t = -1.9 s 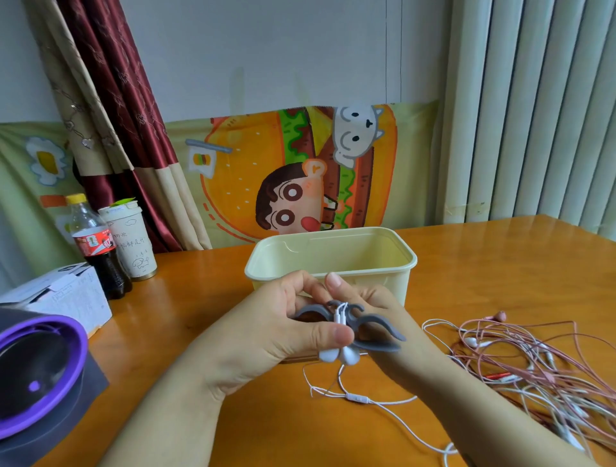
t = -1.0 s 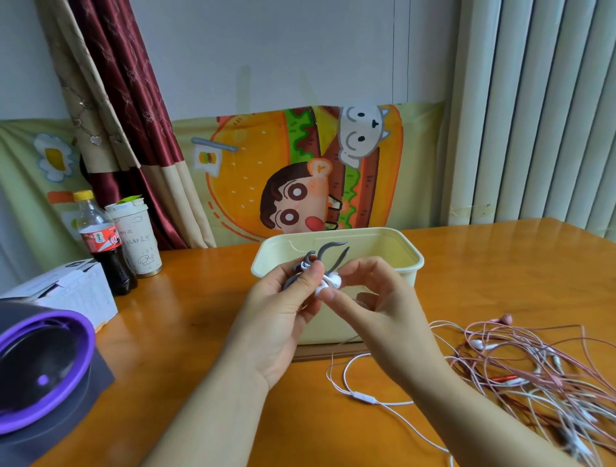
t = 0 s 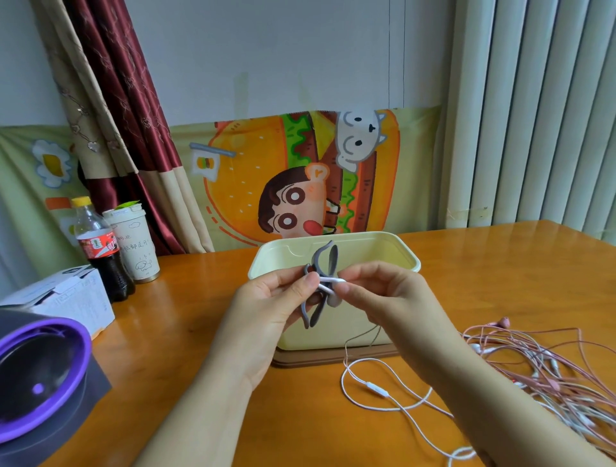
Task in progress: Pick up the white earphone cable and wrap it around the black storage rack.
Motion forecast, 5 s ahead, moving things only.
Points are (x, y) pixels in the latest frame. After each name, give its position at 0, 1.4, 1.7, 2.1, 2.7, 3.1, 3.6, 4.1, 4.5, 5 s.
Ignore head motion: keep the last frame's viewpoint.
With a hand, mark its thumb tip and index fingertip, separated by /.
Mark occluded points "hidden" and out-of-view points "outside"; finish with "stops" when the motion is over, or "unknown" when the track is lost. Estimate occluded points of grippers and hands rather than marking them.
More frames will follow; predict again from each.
dark gray cable winder rack: (321, 285) (326, 278) (325, 279) (321, 273) (324, 276) (328, 277) (319, 271) (299, 280) (309, 283) (367, 305)
white wired earphones: (332, 284) (338, 292) (336, 288) (332, 279) (336, 277) (338, 278) (334, 275) (311, 273) (322, 281) (379, 315)
left hand: (318, 279)/(323, 269) (326, 283)/(331, 269) (324, 281)/(330, 269) (319, 275)/(325, 262) (322, 276)/(335, 267) (327, 279)/(332, 265) (319, 276)/(334, 265) (298, 273)/(306, 269) (311, 280)/(319, 271) (372, 312)/(371, 294)
right hand: (335, 284)/(335, 283) (343, 284)/(342, 283) (339, 282)/(345, 283) (331, 294)/(342, 273) (336, 285)/(338, 268) (340, 288)/(339, 271) (343, 298)/(336, 297) (319, 322)/(305, 324) (329, 312)/(316, 326) (377, 249)/(379, 261)

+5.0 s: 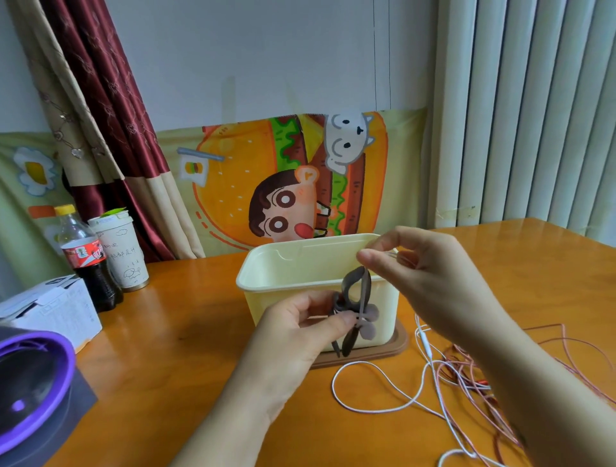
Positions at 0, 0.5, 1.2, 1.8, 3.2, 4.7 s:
dark gray cable winder rack: (353, 308) (336, 285) (305, 291) (362, 311) (356, 314) (352, 311)
white wired earphones: (365, 319) (353, 289) (317, 293) (374, 322) (366, 322) (362, 320)
left hand: (357, 315)/(358, 298) (351, 297)/(348, 272) (309, 293)/(312, 282) (365, 319)/(366, 294) (363, 325)/(359, 303) (351, 318)/(354, 299)
right hand: (360, 253)/(364, 265) (337, 281)/(340, 307) (312, 310)/(314, 326) (361, 261)/(368, 283) (367, 261)/(374, 281) (388, 226)/(376, 256)

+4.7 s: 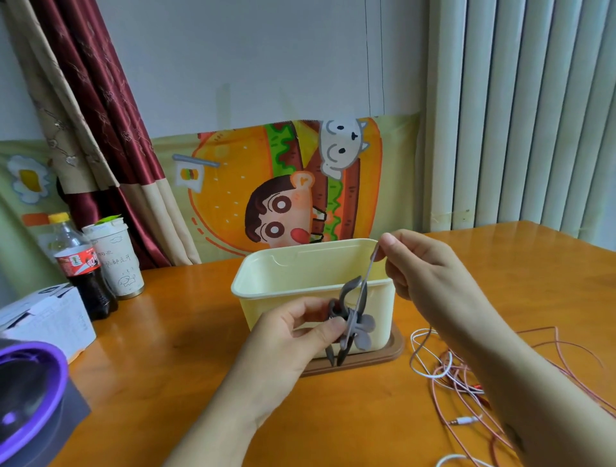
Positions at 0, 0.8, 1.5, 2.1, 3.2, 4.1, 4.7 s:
dark gray cable winder rack: (346, 318) (287, 285) (317, 302) (339, 329) (299, 296) (343, 315) (342, 307)
white wired earphones: (356, 326) (296, 279) (324, 300) (347, 337) (309, 298) (352, 320) (356, 311)
left hand: (345, 325)/(348, 305) (286, 283)/(294, 269) (319, 307)/(325, 291) (338, 334)/(341, 321) (299, 296)/(303, 282) (342, 316)/(344, 304) (345, 315)/(354, 294)
right hand: (381, 232)/(370, 263) (304, 323)/(297, 346) (324, 295)/(324, 316) (360, 289)/(358, 292) (314, 314)/(324, 332) (343, 272)/(357, 289) (333, 294)/(338, 315)

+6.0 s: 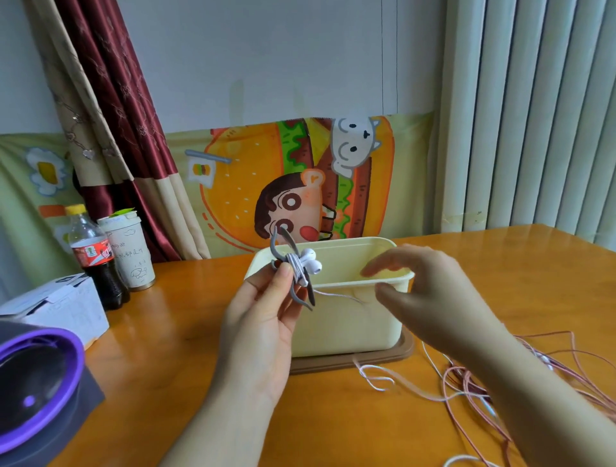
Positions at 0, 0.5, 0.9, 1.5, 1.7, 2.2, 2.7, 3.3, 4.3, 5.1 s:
dark gray cable winder rack: (291, 267) (300, 271) (308, 277) (312, 283) (313, 285) (319, 287) (328, 288) (353, 308) (309, 287) (358, 315)
white wired earphones: (301, 266) (309, 270) (314, 275) (319, 282) (321, 284) (327, 286) (335, 288) (361, 313) (316, 285) (366, 316)
left hand: (288, 266)/(297, 255) (297, 268)/(312, 254) (302, 274)/(313, 260) (308, 278)/(321, 265) (311, 280)/(323, 266) (319, 285)/(329, 273) (327, 289)/(334, 274) (362, 306)/(354, 298) (308, 286)/(315, 273) (356, 314)/(354, 302)
right hand: (372, 281)/(355, 272) (321, 311)/(324, 342) (331, 314)/(326, 329) (323, 328)/(322, 340) (324, 328)/(322, 340) (326, 329)/(339, 354) (348, 287)/(348, 322) (367, 258)/(368, 285) (322, 329)/(337, 358) (362, 263)/(370, 269)

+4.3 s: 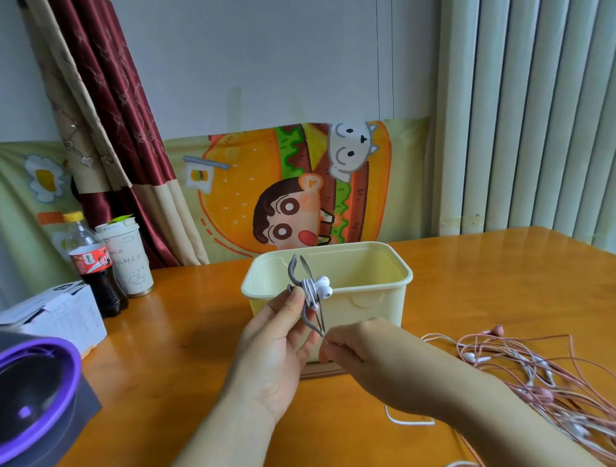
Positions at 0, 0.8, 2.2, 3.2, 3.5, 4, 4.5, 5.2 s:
dark gray cable winder rack: (306, 294) (355, 321) (294, 290) (351, 327) (348, 326) (272, 279) (289, 281) (298, 285)
white wired earphones: (313, 292) (363, 323) (300, 285) (360, 329) (358, 326) (277, 273) (295, 278) (303, 280)
left hand: (305, 293)/(312, 279) (353, 321)/(352, 308) (291, 288)/(301, 281) (351, 329)/(348, 317) (353, 324)/(354, 309) (269, 277)/(279, 273) (286, 279)/(299, 267) (294, 282)/(302, 267)
right hand: (320, 336)/(334, 365) (358, 269)/(366, 275) (326, 349)/(319, 368) (359, 273)/(367, 285) (338, 305)/(333, 331) (322, 325)/(312, 355) (320, 338)/(285, 318) (334, 309)/(321, 316)

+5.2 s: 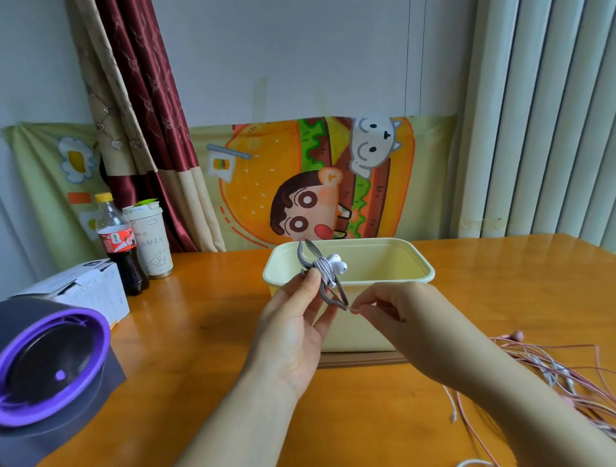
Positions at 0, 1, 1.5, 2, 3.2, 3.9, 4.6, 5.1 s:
dark gray cable winder rack: (322, 274) (357, 294) (377, 294) (329, 281) (391, 313) (363, 299) (329, 285) (355, 312)
white wired earphones: (327, 270) (366, 294) (386, 295) (337, 280) (399, 319) (374, 299) (330, 290) (349, 313)
left hand: (319, 271)/(326, 257) (356, 297)/(358, 285) (380, 293)/(387, 282) (327, 283)/(330, 270) (399, 311)/(390, 300) (352, 289)/(377, 277) (323, 264)/(336, 253) (357, 288)/(377, 280)
right hand: (358, 300)/(343, 306) (381, 260)/(386, 277) (358, 294)/(356, 311) (345, 320)/(340, 331) (400, 257)/(392, 278) (390, 256)/(377, 272) (353, 295)/(349, 304) (369, 294)/(364, 292)

